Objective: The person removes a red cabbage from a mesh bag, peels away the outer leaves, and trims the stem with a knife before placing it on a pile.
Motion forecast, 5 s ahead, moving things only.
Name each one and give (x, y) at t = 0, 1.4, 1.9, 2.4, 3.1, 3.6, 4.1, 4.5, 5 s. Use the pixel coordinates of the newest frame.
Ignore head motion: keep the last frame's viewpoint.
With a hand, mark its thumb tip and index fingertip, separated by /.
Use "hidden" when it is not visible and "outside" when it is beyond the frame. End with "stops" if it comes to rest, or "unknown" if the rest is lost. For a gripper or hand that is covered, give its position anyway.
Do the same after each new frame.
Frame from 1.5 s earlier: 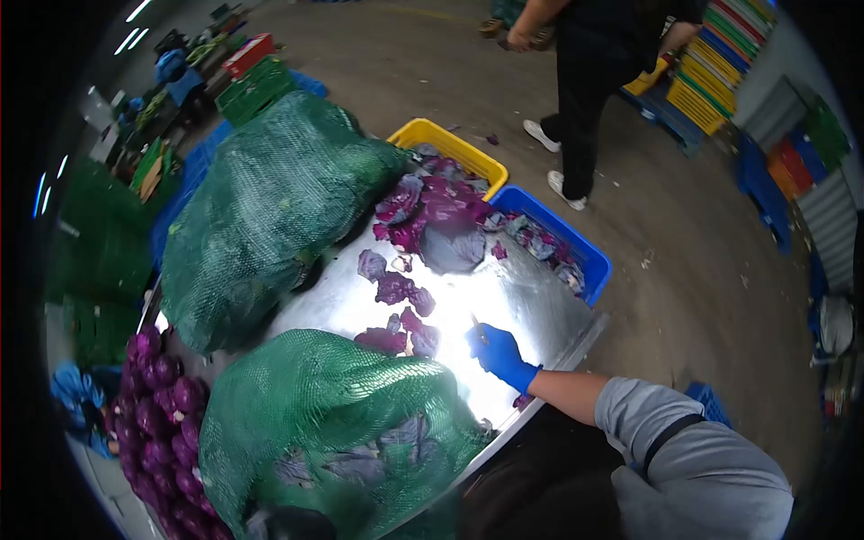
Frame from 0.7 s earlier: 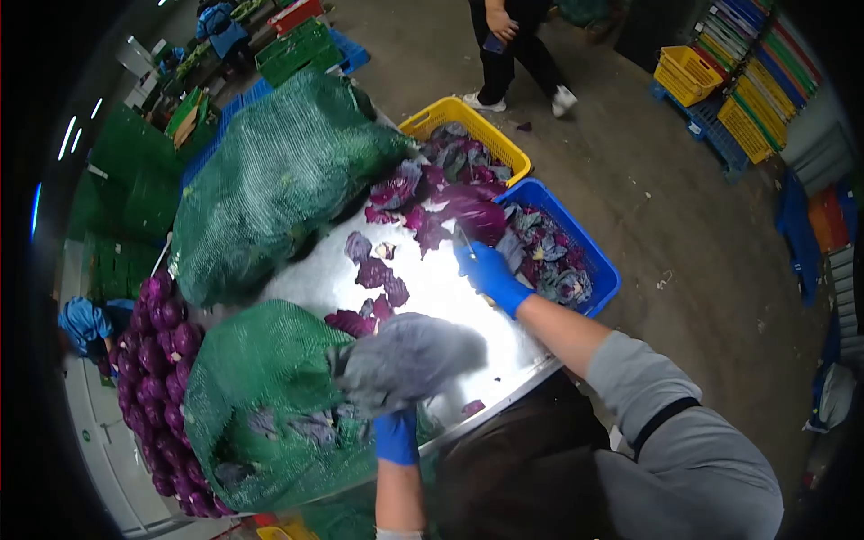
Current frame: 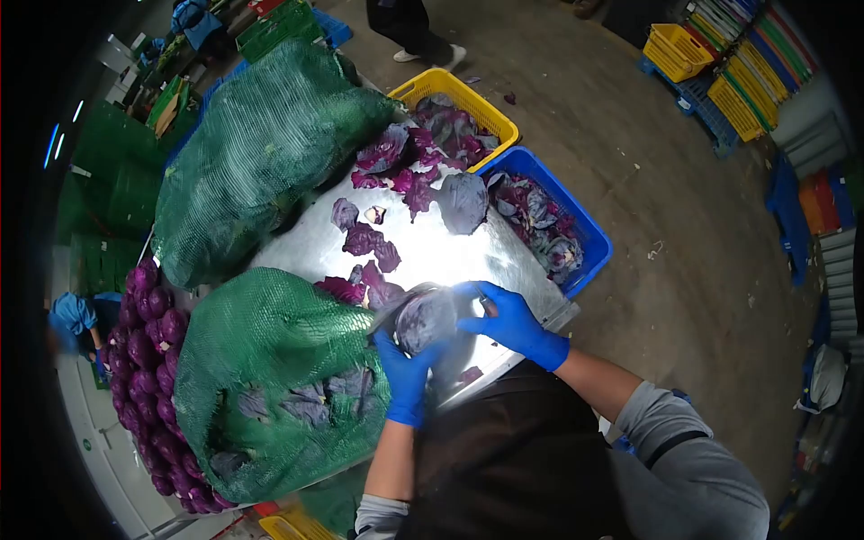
red cabbage: (427, 324) (434, 305) (441, 318) (426, 348) (419, 355) (439, 330) (441, 337) (441, 330) (439, 341)
curved knife: (473, 302) (464, 291) hidden hidden (513, 236) hidden hidden hidden hidden
left hand: (443, 342)/(399, 312) (452, 299)/(421, 281) (450, 316)/(413, 293) (418, 350)/(393, 322) (422, 367)/(389, 327) (470, 336)/(419, 299) (455, 355)/(406, 319) (466, 357)/(414, 305) (462, 359)/(407, 320)
right hand: (463, 317)/(460, 293) (469, 303)/(474, 294) (477, 321)/(470, 285) (531, 256)/(542, 223) (512, 263)/(517, 244) (458, 324)/(461, 300) (463, 283)/(464, 273) (445, 320)/(445, 306) (449, 287)/(456, 279)

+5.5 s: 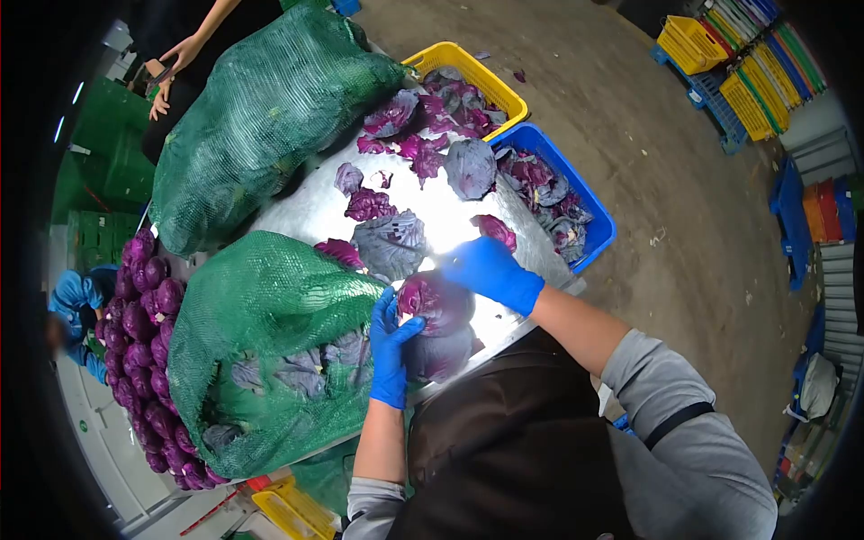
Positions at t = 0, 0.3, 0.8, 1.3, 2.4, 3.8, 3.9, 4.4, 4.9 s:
red cabbage: (435, 305) (432, 307) (447, 298) (448, 285) (429, 299) (439, 273) (453, 286) (427, 289) (425, 291)
curved knife: hidden hidden (449, 271) (439, 275) (494, 241) hidden hidden (427, 263) (418, 262)
left hand: (422, 323)/(396, 290) (419, 312)/(407, 289) (457, 316)/(421, 268) (478, 293)/(446, 263) (446, 326)/(395, 280) (466, 294)/(428, 254) (468, 311)/(423, 261) (450, 314)/(399, 267) (447, 316)/(397, 266)
right hand: (440, 271)/(452, 266) (445, 265)/(446, 269) (452, 281)/(445, 251) (465, 289)/(465, 258) (496, 266)/(499, 256) (453, 263)/(452, 241) (452, 251)/(459, 236) (443, 282)/(457, 271) (437, 295)/(450, 278)

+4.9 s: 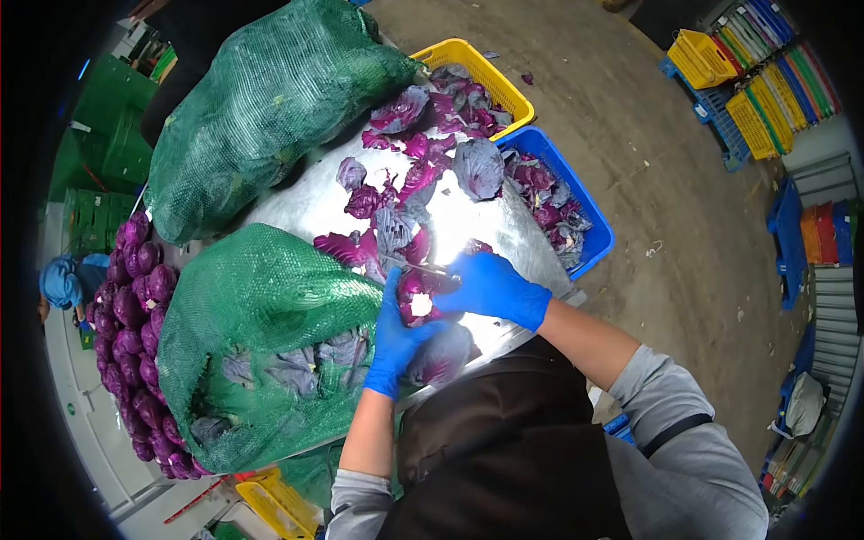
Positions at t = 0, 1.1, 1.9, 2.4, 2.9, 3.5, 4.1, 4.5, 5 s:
red cabbage: (427, 297) (424, 314) (435, 300) (425, 305) (414, 308) (405, 285) (442, 301) (432, 300) (440, 311)
curved knife: (421, 267) hidden (460, 249) (450, 250) (438, 252) (472, 230) (475, 256) (476, 273) (450, 305)
left hand: (447, 323)/(398, 269) (439, 331)/(397, 288) (411, 309)/(421, 286) (391, 316)/(402, 291) (408, 350)/(378, 266) (354, 308)/(376, 272) (446, 338)/(414, 265) (454, 336)/(401, 266) (464, 345)/(416, 276)
right hand: (439, 302)/(452, 285) (461, 267)/(466, 269) (483, 277)/(468, 266) (443, 297)/(441, 232) (461, 286)/(449, 285) (459, 291)/(460, 275) (491, 244)/(487, 222) (469, 294)/(462, 259) (482, 315)/(498, 292)

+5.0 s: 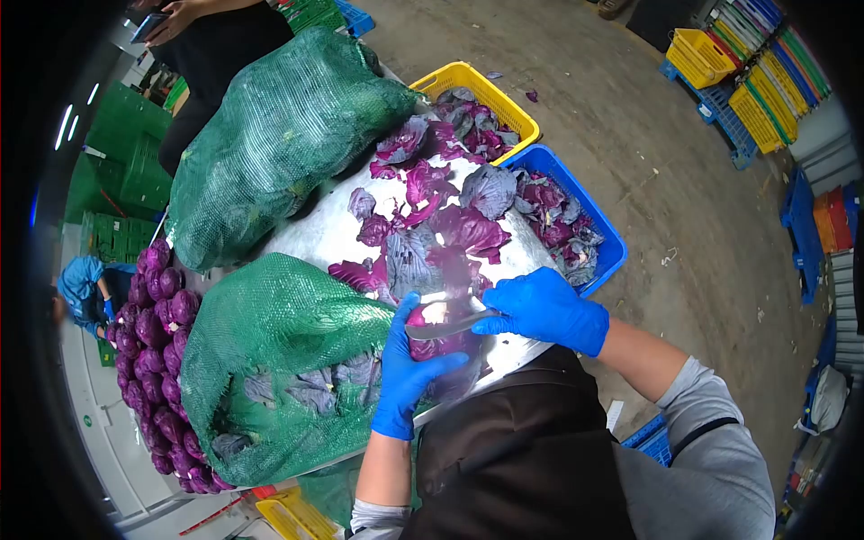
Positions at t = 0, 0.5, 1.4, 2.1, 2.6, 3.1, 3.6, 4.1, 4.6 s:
red cabbage: (443, 331) (416, 332) (360, 368) (438, 313) (443, 327) (416, 324) (414, 327) (403, 332) (406, 342)
curved knife: (452, 325) (465, 258) (385, 320) (423, 282) (442, 263) (437, 269) (431, 277) (461, 268) (456, 292)
left hand: (465, 362)/(420, 299) (377, 339)/(411, 305) (378, 368)/(381, 329) (469, 330)/(412, 298) (475, 343)/(412, 309) (451, 343)/(380, 308) (449, 352)/(376, 308) (421, 361)/(372, 313) (349, 353)/(387, 317)
right hand: (482, 333)/(498, 311) (486, 283)/(475, 272) (378, 340)/(363, 297) (462, 332)/(461, 292) (461, 288)/(461, 274) (432, 317)/(438, 280) (438, 324)/(446, 319) (456, 313)/(460, 309) (443, 337)/(425, 283)

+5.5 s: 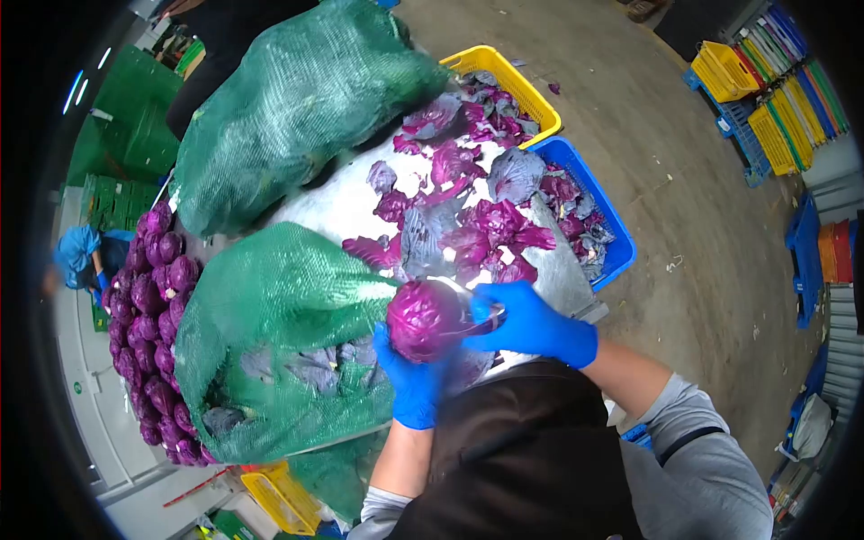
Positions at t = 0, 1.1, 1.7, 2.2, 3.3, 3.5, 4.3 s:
red cabbage: (427, 321) (419, 328) (437, 315) (435, 307) (451, 319) (448, 317) (460, 321)
curved knife: (475, 325) (464, 274) (488, 265) (437, 290) (431, 295) (425, 300) (584, 182)
left hand: (373, 326)/(412, 294) (374, 335)/(397, 289) (383, 323)/(411, 291) (385, 303)/(431, 281) (427, 310)/(433, 294) (434, 311)/(424, 295) (418, 307)/(458, 285)
right hand: (473, 342)/(481, 316) (461, 312)/(455, 307) (479, 325)/(493, 318) (462, 327)/(463, 286) (466, 317)/(469, 286) (468, 318)/(467, 295) (561, 254)/(551, 248)

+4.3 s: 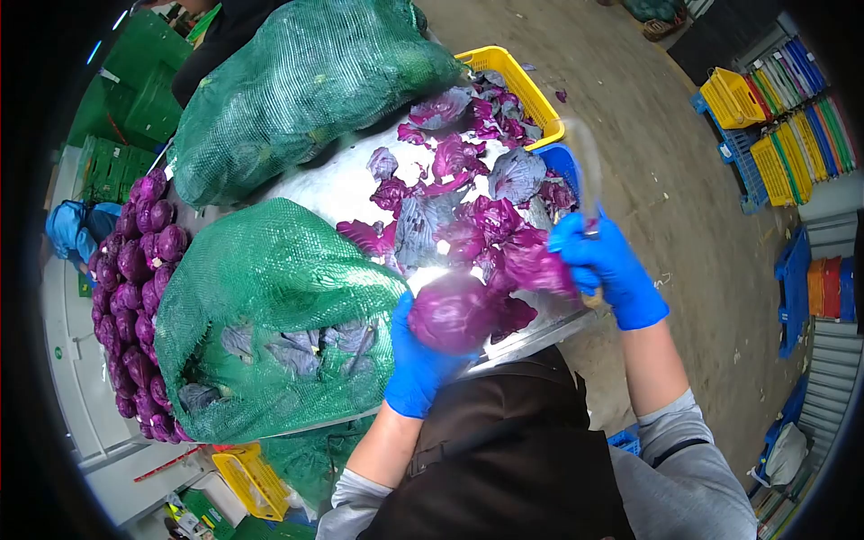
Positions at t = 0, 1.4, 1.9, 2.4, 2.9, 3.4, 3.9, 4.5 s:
red cabbage: (451, 315) (401, 321) (278, 354) (136, 356) (111, 325) (122, 324) stops
curved knife: (590, 186) (476, 242) (481, 232) (468, 229) (456, 226) (457, 230) (437, 230) (446, 243)
open green mesh bag: (273, 324) (273, 324) (273, 324) (273, 324) (273, 324) (273, 324) (274, 321) (295, 315)
red cabbage with grey outer leaves: hidden hidden hidden hidden (166, 307) (166, 307) (192, 323) (221, 373)
left hand: (410, 295)/(453, 277) (341, 345)/(368, 293) (275, 399)/(204, 346) (117, 388)/(121, 359) (103, 350)/(108, 331) (149, 352)/(161, 352) (167, 308)/(170, 309) (199, 341)/(193, 344)
right hand: (561, 255)/(551, 248) (443, 306)/(428, 284) (476, 251)/(477, 258) (440, 254)/(438, 263) (457, 252)/(458, 262) (452, 254)/(453, 259) (434, 253)/(436, 262) (438, 257)/(440, 262)

